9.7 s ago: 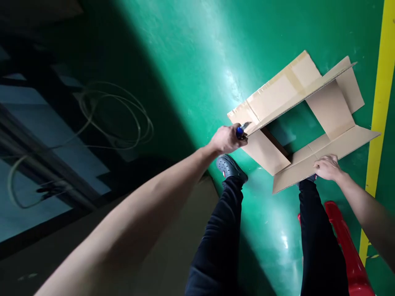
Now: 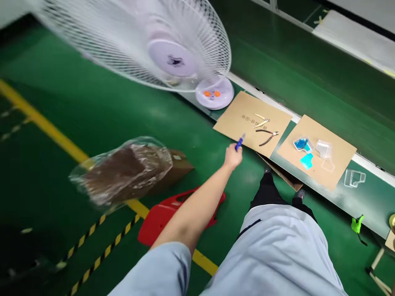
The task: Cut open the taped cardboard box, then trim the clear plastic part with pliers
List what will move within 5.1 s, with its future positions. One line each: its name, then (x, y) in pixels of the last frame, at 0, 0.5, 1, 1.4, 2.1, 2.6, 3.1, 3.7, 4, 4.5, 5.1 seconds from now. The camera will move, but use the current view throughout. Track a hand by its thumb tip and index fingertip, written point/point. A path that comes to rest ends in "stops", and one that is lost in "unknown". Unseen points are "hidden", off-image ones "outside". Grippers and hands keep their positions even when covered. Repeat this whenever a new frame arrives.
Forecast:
blue utility knife: (239, 142) (241, 117) stops
black and red pliers: (267, 136) (267, 136) (267, 137) (276, 164) (320, 157) (319, 161) (323, 164) (320, 168) (322, 165) (320, 168) (318, 169)
clear plastic part: (324, 149) (324, 149) (324, 149) (332, 151) (330, 172) (321, 168) (324, 173) (321, 176) (322, 175) (321, 175) (321, 178)
left hand: (240, 147)/(237, 146) (261, 132)/(260, 124) (265, 140)/(265, 136) (279, 158)/(276, 167) (321, 162)/(310, 165) (318, 163)/(307, 164) (326, 164)/(314, 164) (324, 167)/(311, 166) (326, 164)/(312, 163) (326, 166)/(310, 167) (322, 169)/(309, 171)

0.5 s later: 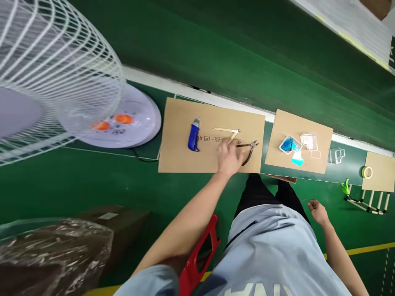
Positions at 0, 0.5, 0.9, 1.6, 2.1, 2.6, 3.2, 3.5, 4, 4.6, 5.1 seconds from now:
black and red pliers: (248, 150) (249, 148) (277, 179) (334, 172) (339, 182) (343, 183) (339, 185) (340, 182) (334, 179) (330, 179) (335, 183)
clear plastic part: (309, 141) (309, 141) (318, 138) (338, 175) (333, 177) (337, 181) (335, 184) (334, 182) (330, 178) (329, 181) (332, 181)
left hand: (243, 149)/(236, 139) (251, 155)/(246, 149) (283, 176)/(280, 183) (347, 186)/(335, 190) (352, 196)/(341, 199) (358, 193)/(346, 195) (354, 192)/(339, 193) (355, 190)/(339, 190) (348, 185)/(331, 188) (342, 185)/(329, 189) (348, 190)/(336, 192)
right hand: (310, 203)/(309, 202) (312, 155)/(314, 147) (327, 145)/(322, 147) (371, 194)/(351, 173) (382, 179)/(357, 161) (376, 169)/(358, 166) (373, 172)/(354, 169) (372, 170)/(352, 168) (359, 167)/(348, 167) (357, 169)/(344, 166) (364, 170)/(349, 168)

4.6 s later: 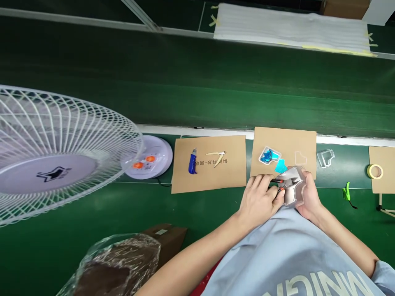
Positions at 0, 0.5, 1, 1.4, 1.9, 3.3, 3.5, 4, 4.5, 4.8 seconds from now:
right hand: (300, 169)/(289, 169) (301, 170)/(288, 170) (307, 168)/(295, 163) (310, 171)/(299, 169) (309, 171)/(298, 163) (309, 172)/(299, 165) (309, 172)/(297, 165) (310, 174)/(298, 168) (309, 175)/(299, 170) (308, 174)/(300, 171)

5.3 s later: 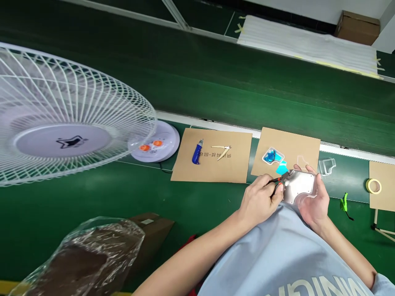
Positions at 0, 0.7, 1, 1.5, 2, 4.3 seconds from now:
black and red pliers: (280, 180) (287, 185) (289, 194) (284, 210) outside hidden
clear plastic part: (299, 187) (301, 189) (305, 193) (296, 212) outside hidden
left hand: (280, 185)/(277, 193) (286, 192)/(279, 199) (290, 200)/(285, 208) (287, 218)/(279, 220) outside unknown
right hand: (319, 173)/(307, 167) (318, 178)/(310, 171) (319, 182)/(310, 176) (302, 203)/(296, 195) outside unknown

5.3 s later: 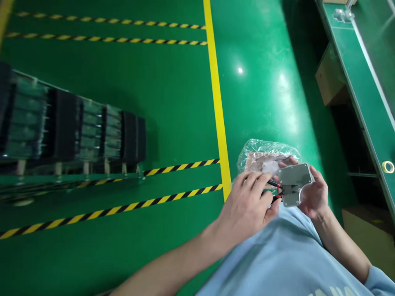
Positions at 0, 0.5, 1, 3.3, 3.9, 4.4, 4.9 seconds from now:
black and red pliers: (281, 190) (286, 190) (291, 187) (293, 195) (285, 204) (270, 203) (293, 206)
clear plastic part: (296, 182) (301, 177) (306, 170) (310, 183) (296, 192) (315, 184) (319, 186)
left hand: (277, 198)/(270, 200) (285, 194)/(272, 200) (292, 190)/(281, 200) (297, 203)/(279, 206) (284, 212)/(277, 220) (273, 209)/(272, 220) (297, 213)/(296, 214)
right hand: (310, 164)/(292, 160) (315, 157)/(296, 154) (317, 152)/(301, 150) (317, 172)/(310, 161) (303, 180)/(297, 182) (329, 170)/(309, 161) (335, 170)/(311, 160)

